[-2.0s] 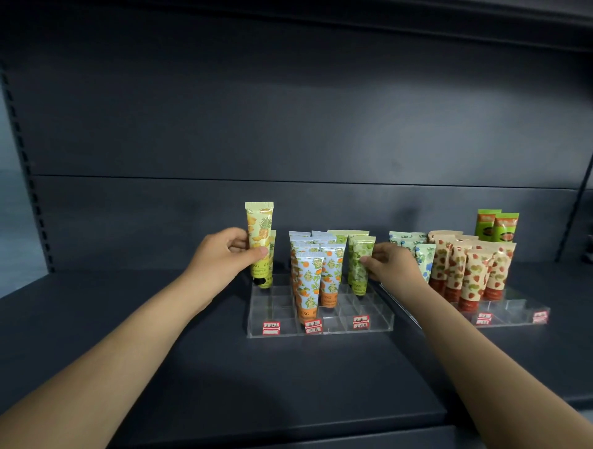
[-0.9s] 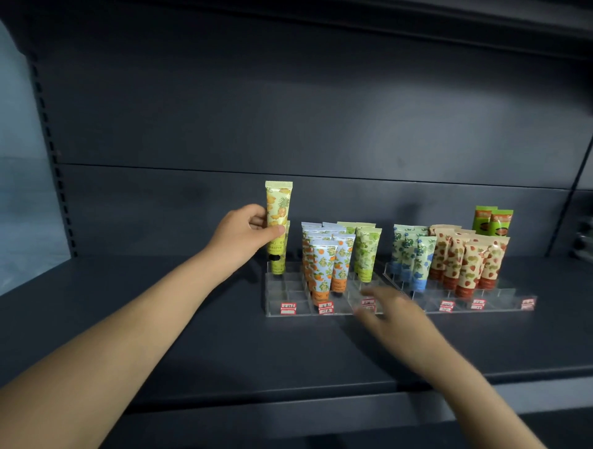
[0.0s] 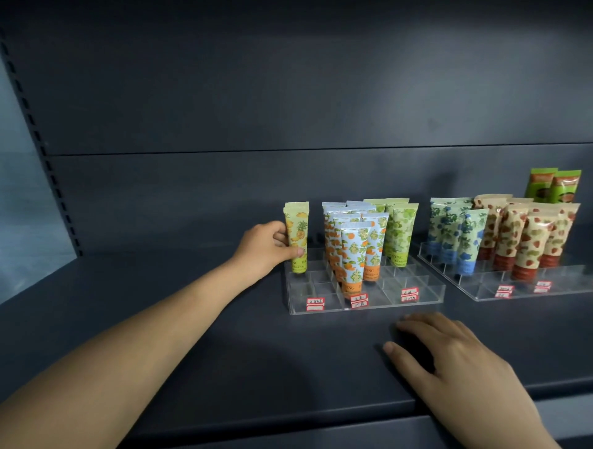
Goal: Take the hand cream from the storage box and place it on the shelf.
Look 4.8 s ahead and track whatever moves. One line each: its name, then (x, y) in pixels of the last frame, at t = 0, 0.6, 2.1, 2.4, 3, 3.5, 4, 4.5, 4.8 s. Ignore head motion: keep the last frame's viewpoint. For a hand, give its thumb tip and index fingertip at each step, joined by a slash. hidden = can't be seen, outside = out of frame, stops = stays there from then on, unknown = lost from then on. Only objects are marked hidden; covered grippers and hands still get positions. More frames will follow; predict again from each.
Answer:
left hand: (302, 253)/(297, 239) (301, 258)/(293, 247) outside outside outside outside outside outside outside
right hand: (378, 332)/(376, 301) (382, 335)/(382, 312) outside outside outside outside outside outside outside

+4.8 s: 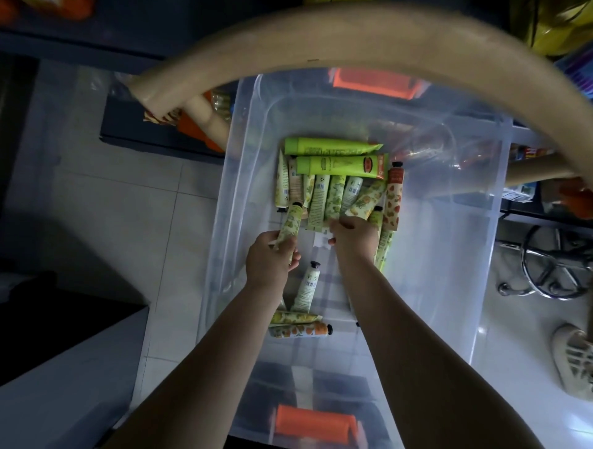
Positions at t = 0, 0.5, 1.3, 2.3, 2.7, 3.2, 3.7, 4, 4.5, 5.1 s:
green fruit-print hand cream tube: (335, 198) (375, 211) hidden hidden hidden hidden hidden hidden hidden hidden
left hand: (291, 236)/(289, 234) (298, 216)/(293, 239) unknown
right hand: (332, 220)/(328, 223) (392, 214)/(389, 216) unknown

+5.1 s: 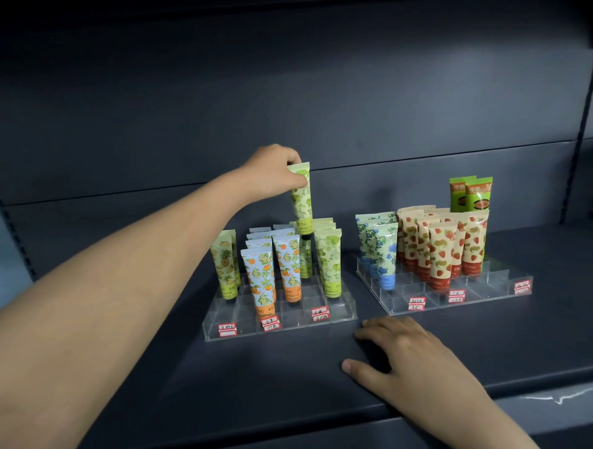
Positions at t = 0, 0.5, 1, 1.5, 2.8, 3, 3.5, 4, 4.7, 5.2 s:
green fruit-print hand cream tube: (302, 200) (303, 234) (304, 246) (306, 258) stops
left hand: (304, 183)/(299, 180) (307, 217)/(302, 213) (310, 227)/(305, 224) (309, 235)/(304, 232) (298, 233)/(302, 226) (310, 299)/(308, 279) unknown
right hand: (335, 350)/(338, 308) (336, 353)/(343, 307) (338, 353)/(351, 287) (338, 354)/(351, 286) (363, 364)/(382, 344) (424, 388)/(422, 339) unknown

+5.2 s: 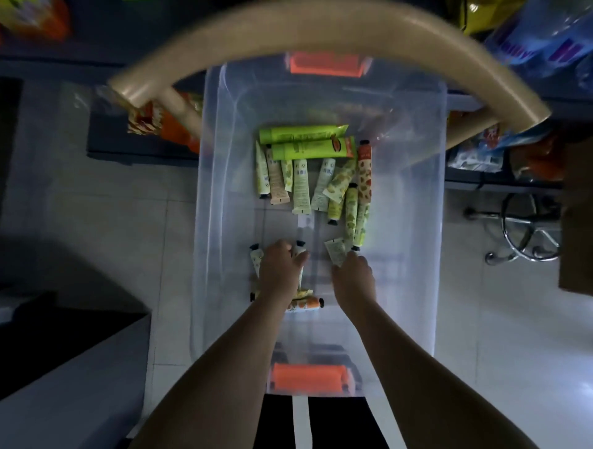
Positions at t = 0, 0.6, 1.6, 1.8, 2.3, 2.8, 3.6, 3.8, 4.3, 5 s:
blueberry-print hand cream tube: (299, 262) (289, 251) hidden hidden hidden hidden hidden hidden hidden hidden
left hand: (308, 251)/(295, 259) (291, 229)/(278, 234) unknown
right hand: (341, 264)/(348, 257) (336, 248)/(339, 256) unknown

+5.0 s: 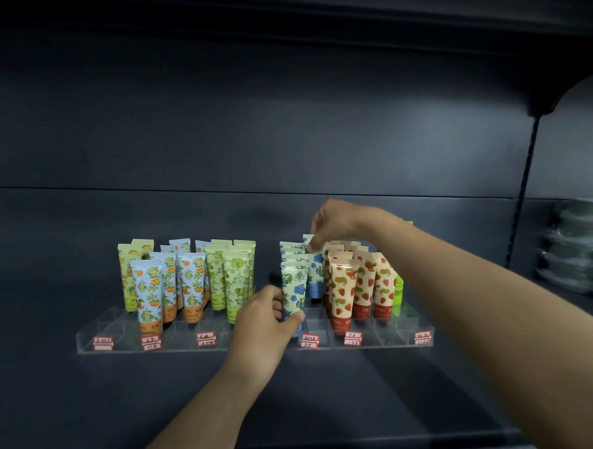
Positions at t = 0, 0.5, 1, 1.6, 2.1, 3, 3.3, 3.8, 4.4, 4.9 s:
blueberry-print hand cream tube: (315, 268) (313, 280) (313, 281) (315, 279) (313, 279) (313, 279) (313, 279) hidden hidden hidden
left hand: (301, 301)/(286, 292) (300, 300)/(286, 290) (301, 300)/(288, 293) (303, 297)/(286, 285) (272, 282)/(266, 257) unknown
right hand: (307, 252)/(314, 247) (305, 263)/(308, 251) (305, 262)/(307, 251) (305, 253)/(308, 248) (310, 227)/(321, 227) unknown

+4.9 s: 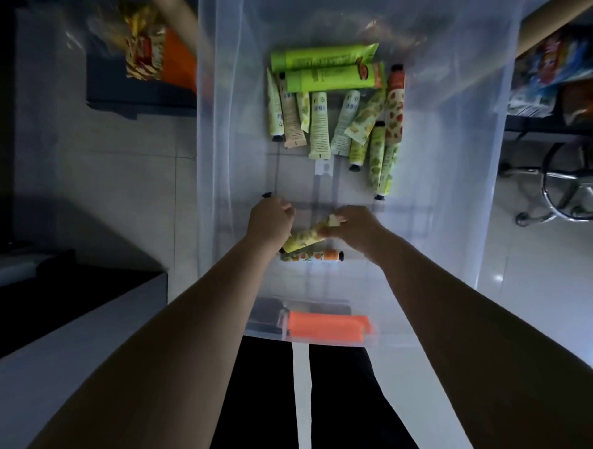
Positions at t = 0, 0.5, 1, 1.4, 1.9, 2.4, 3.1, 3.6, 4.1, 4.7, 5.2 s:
yellow pineapple-print hand cream tube: (309, 236) (355, 218) (362, 228) (387, 184) hidden hidden hidden hidden hidden hidden hidden
orange-print blue hand cream tube: (312, 256) (320, 254) (316, 259) (292, 223) hidden hidden hidden hidden hidden hidden hidden
left hand: (288, 203)/(286, 203) (308, 251)/(297, 247) (314, 261)/(298, 247) (301, 212)/(291, 207) unknown
right hand: (317, 232)/(323, 220) (360, 214)/(360, 211) (368, 217)/(365, 215) (383, 160)/(401, 164) unknown

